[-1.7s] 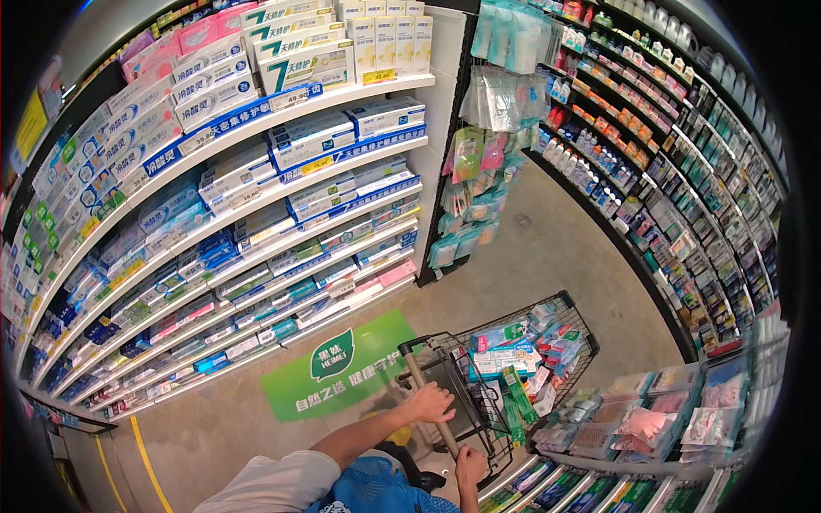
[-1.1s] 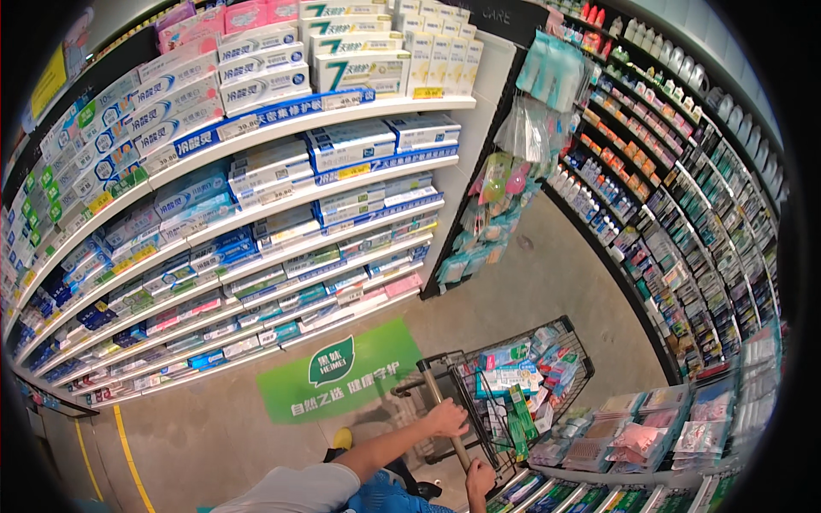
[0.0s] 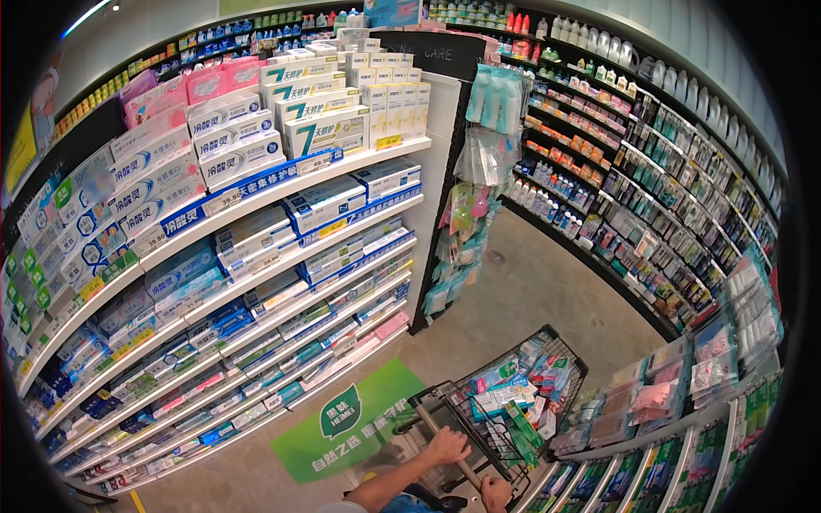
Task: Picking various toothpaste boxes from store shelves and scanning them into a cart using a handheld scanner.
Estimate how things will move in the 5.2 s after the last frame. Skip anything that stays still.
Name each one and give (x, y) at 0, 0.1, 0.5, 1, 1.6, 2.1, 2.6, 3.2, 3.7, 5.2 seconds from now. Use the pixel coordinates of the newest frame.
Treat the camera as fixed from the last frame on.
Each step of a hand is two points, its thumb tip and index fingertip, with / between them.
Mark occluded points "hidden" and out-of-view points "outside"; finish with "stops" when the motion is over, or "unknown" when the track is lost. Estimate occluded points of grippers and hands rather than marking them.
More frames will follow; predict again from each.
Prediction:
black wire shopping cart: (503, 404) (507, 402) (509, 394) (512, 393) (509, 384) (502, 376) (495, 369) stops
large white toothpaste box with teal 7: (327, 133) (327, 133) (327, 133) (327, 133) (327, 133) (327, 133) (327, 133) (325, 140) (349, 58) (457, 347)
left hand: (471, 448)/(457, 443) (474, 446)/(461, 441) (479, 437)/(467, 432) (471, 454)/(471, 431) (358, 420)/(353, 420) (331, 422)/(326, 426) (300, 411)/(299, 417) (308, 422)/(309, 428) (293, 372)/(295, 375) unknown
right hand: (486, 478)/(488, 483) (489, 475)/(491, 481) (499, 459)/(502, 469) (501, 458)/(504, 464) (486, 431)/(486, 442) (465, 411)/(465, 422) (418, 242)/(424, 235) (339, 142)/(330, 116) (377, 69)/(384, 45) (470, 350)/(474, 356)

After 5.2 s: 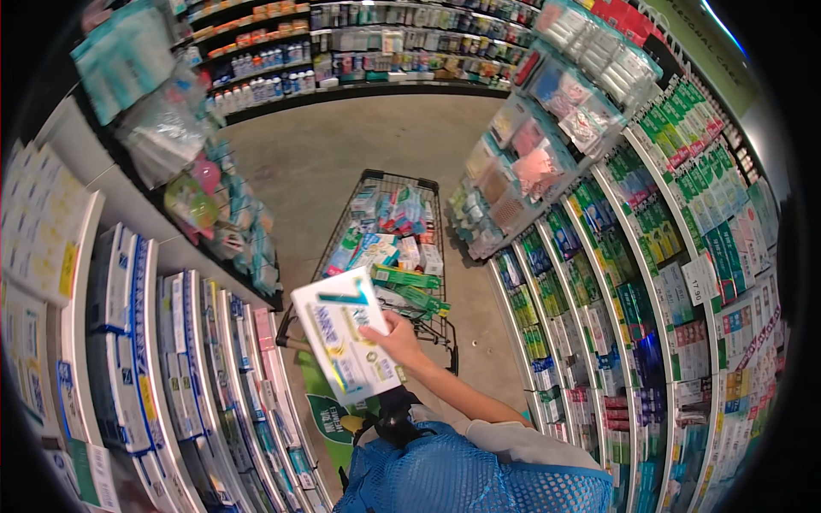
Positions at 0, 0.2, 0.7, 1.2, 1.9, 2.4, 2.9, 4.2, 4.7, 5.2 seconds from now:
black wire shopping cart: (391, 263) (391, 263) (391, 263) (391, 263) (366, 262) (369, 277) (371, 265) stops
large white toothpaste box with teal 7: (346, 336) (404, 264) (389, 217) (377, 214) stops
white and blue toothpaste box: hidden (209, 411) (272, 382) (306, 304) (368, 240) (406, 230) stops
white and yellow toothpaste box bundle: (39, 244) (39, 244) (39, 244) (39, 244) (39, 244) (39, 244) (39, 244) (33, 259) (99, 114) (415, 243)
right hand: (361, 329)/(368, 323) (416, 252)/(424, 253) (388, 205)/(410, 203) (406, 281)/(408, 276) (415, 369)/(418, 366) (399, 345)/(403, 338) (81, 317)/(69, 253) (44, 298)/(29, 212) (65, 260)/(103, 81) (401, 249)/(428, 213)

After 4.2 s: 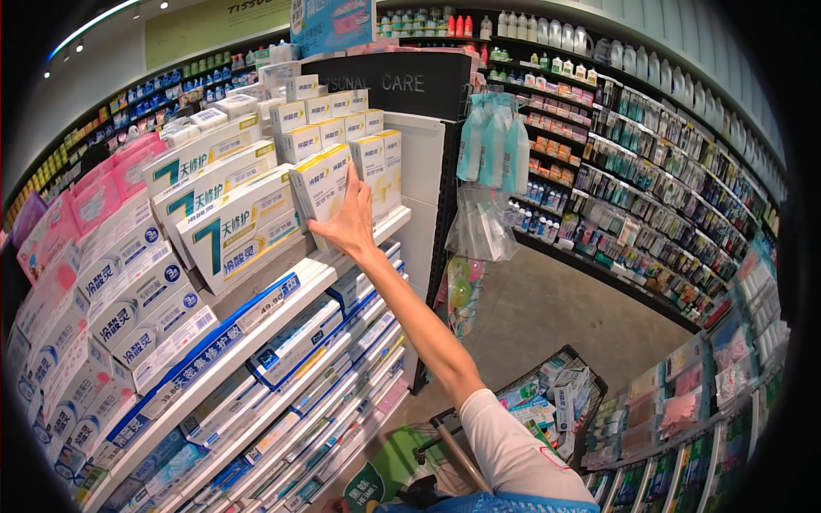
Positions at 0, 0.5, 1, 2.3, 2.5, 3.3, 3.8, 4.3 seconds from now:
black wire shopping cart: (539, 410) (539, 410) (539, 410) (521, 417) (518, 422) (507, 473) (495, 493) (484, 498)
white and yellow toothpaste box bundle: (326, 190) (510, 212) (575, 415) outside stops
left hand: (343, 501)/(341, 499) (345, 498)/(345, 496) (360, 491)/(359, 491) (361, 506)/(361, 503) outside outside unknown
right hand: (312, 222)/(358, 163) (440, 261)/(536, 187) (560, 421)/(594, 407) (477, 470)/(494, 468) (483, 472)/(499, 469) outside outside outside

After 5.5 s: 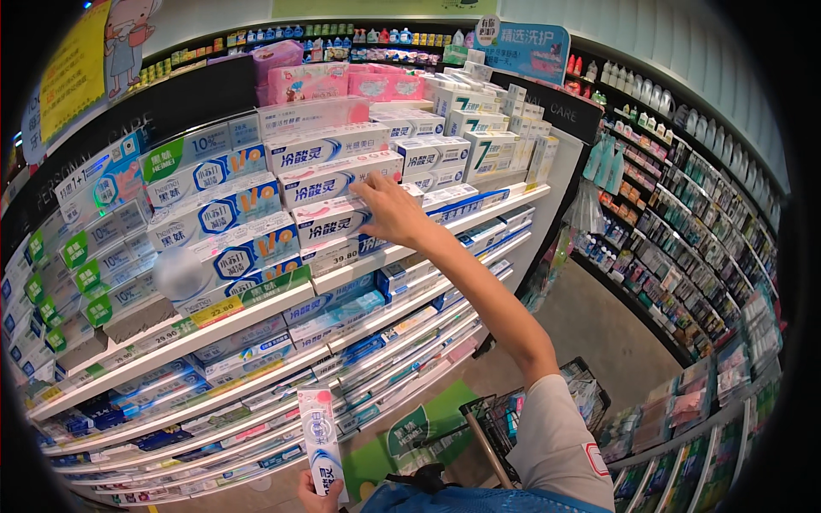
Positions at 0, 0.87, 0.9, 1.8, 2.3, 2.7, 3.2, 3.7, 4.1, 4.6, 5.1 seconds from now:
black wire shopping cart: (532, 417) (532, 417) (532, 417) (547, 420) (541, 418) (546, 414) (541, 426) (558, 412) stops
white and pink toothpaste box: (321, 442) (499, 387) (507, 392) (574, 413) hidden hidden hidden hidden hidden hidden hidden
white and pink toothpaste box: (349, 215) (509, 418) (514, 422) (587, 413) hidden hidden hidden hidden hidden hidden hidden
blue and orange Heimei toothpaste box: (231, 256) (231, 256) (231, 256) (231, 256) (231, 256) (231, 256) (236, 249) (230, 431) (314, 474) (315, 475) (312, 481)
blue and orange Heimei toothpaste box: (239, 287) (239, 287) (239, 287) (239, 287) (239, 287) (239, 287) (239, 287) (239, 287) (239, 287) (241, 283) (218, 283)
left hand: (337, 478)/(322, 465) (471, 422)/(467, 419) (482, 425)/(476, 422) (474, 450)/(470, 439) (477, 441)/(472, 434) (301, 320)/(289, 299) (222, 278)/(208, 237) (248, 459)/(220, 436) (315, 493)/(301, 479) (310, 489)/(298, 478) (306, 494)/(295, 485)
right hand: (365, 227)/(357, 190) (510, 419)/(501, 405) (517, 421)/(507, 409) (581, 407)/(583, 418) (584, 415)/(587, 416) (516, 439)/(519, 437) (483, 462)/(500, 452) (368, 367)/(370, 337) (217, 246)/(214, 213) (201, 312)/(191, 282) (199, 304)/(196, 271)

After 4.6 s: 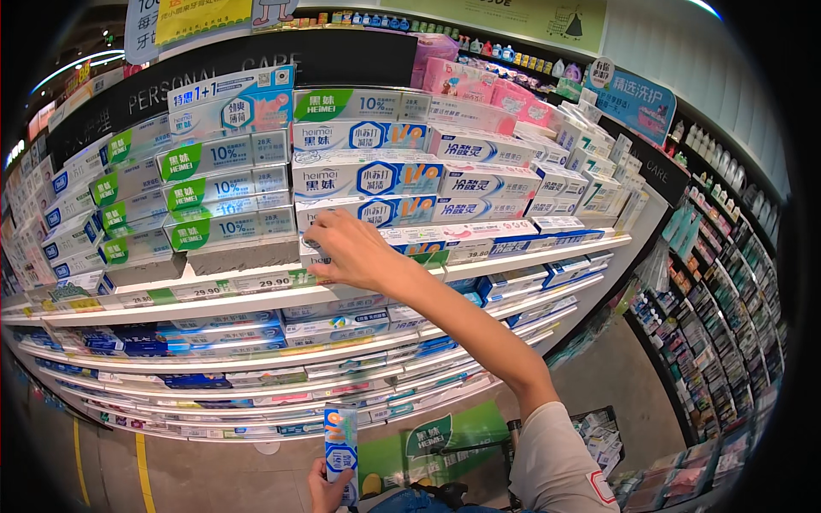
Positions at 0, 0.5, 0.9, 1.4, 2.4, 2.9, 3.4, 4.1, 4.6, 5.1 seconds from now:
black wire shopping cart: (590, 442) (590, 442) (590, 442) (590, 442) (590, 442) (578, 458) (578, 456) (547, 472) (530, 487) (523, 506)
blue and orange Heimei toothpaste box: (341, 455) (336, 460) (331, 450) (357, 411) (457, 427) (559, 414) (539, 422) stops
blue and orange Heimei toothpaste box: (359, 250) (334, 244) (417, 156) (506, 464) (510, 438) stops
left hand: (345, 469)/(334, 456) (342, 473)/(333, 462) (341, 462)/(331, 449) (379, 442)/(377, 416) (537, 440)/(536, 434) (591, 425)/(589, 414) (552, 450)/(558, 440) (509, 505)/(495, 501) outside/(463, 511) outside
right hand: (314, 268)/(311, 235) (318, 259)/(321, 225) (448, 132)/(465, 95) (573, 445)/(585, 439) (570, 426)/(577, 427) outside outside outside outside outside

